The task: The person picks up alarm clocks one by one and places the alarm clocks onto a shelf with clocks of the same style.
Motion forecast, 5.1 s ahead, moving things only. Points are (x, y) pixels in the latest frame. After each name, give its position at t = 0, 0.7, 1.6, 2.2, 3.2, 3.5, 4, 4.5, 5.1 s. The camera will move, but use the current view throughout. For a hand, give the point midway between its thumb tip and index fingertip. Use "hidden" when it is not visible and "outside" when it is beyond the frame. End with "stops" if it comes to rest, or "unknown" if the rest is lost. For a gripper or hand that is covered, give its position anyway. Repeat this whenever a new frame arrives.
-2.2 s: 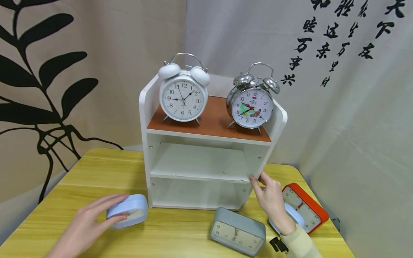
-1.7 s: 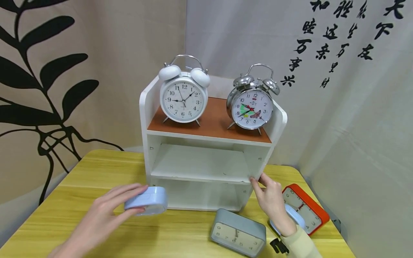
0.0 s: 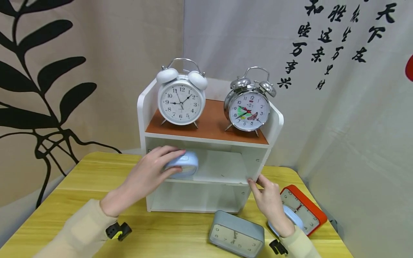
left hand: (180, 161) (181, 157) (181, 150) (183, 153) (181, 153) (181, 157) (173, 169) (151, 174) (138, 165)
right hand: (245, 176) (245, 176) (245, 176) (245, 176) (245, 176) (245, 176) (245, 177) (248, 175) (264, 183)

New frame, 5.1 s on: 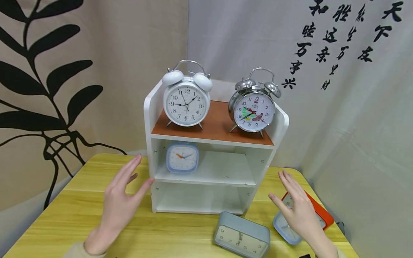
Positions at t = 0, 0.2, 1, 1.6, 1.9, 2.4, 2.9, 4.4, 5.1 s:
small light blue square alarm clock: (291, 226) (291, 226) (291, 226) (291, 226) (291, 226) (290, 224) (290, 224) (258, 190) (247, 178)
right hand: (269, 183) (277, 187) (290, 207) (292, 213) (292, 214) (291, 218) (291, 218) (268, 192) (252, 178)

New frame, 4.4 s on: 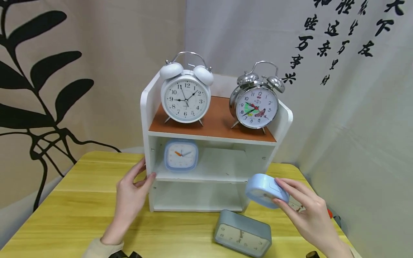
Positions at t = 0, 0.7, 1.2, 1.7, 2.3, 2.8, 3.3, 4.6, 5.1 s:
small light blue square alarm clock: (267, 191) (253, 178) (246, 169) (243, 166) (236, 164) (237, 164) (238, 163) stops
right hand: (271, 190) (254, 177) (247, 170) (242, 164) (235, 161) (235, 158) (235, 157) (236, 157) (233, 159)

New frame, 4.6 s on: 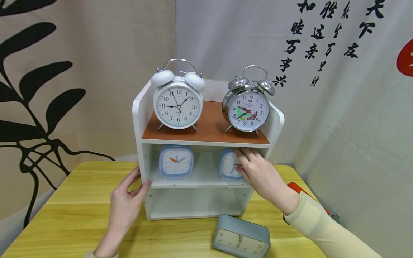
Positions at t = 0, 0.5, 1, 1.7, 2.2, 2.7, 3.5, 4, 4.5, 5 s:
gray rectangular alarm clock: (242, 237) (242, 237) (242, 237) (242, 237) (242, 237) (242, 237) (242, 237) (242, 237) (240, 236) (231, 233)
right hand: (231, 160) (229, 162) (228, 178) (233, 205) (238, 219) (244, 228) (247, 232) (246, 231) (246, 232) (235, 232)

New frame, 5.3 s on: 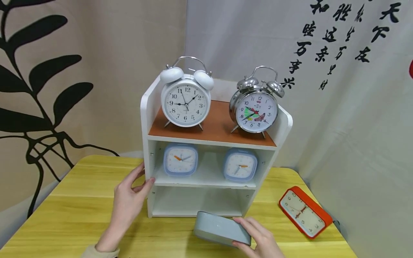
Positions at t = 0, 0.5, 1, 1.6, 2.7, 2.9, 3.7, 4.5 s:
gray rectangular alarm clock: (223, 229) (206, 218) (195, 209) (187, 203) (185, 203) (185, 202) (183, 200) (177, 198)
right hand: (227, 229) (212, 218) (201, 210) (191, 202) (190, 198) (189, 199) (186, 198) (182, 194)

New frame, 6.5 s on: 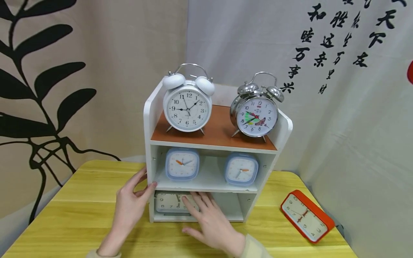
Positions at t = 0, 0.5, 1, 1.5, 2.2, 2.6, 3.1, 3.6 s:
right hand: (179, 212) (187, 229) (207, 225) (231, 215) (262, 202) (276, 199) (289, 198) (294, 199)

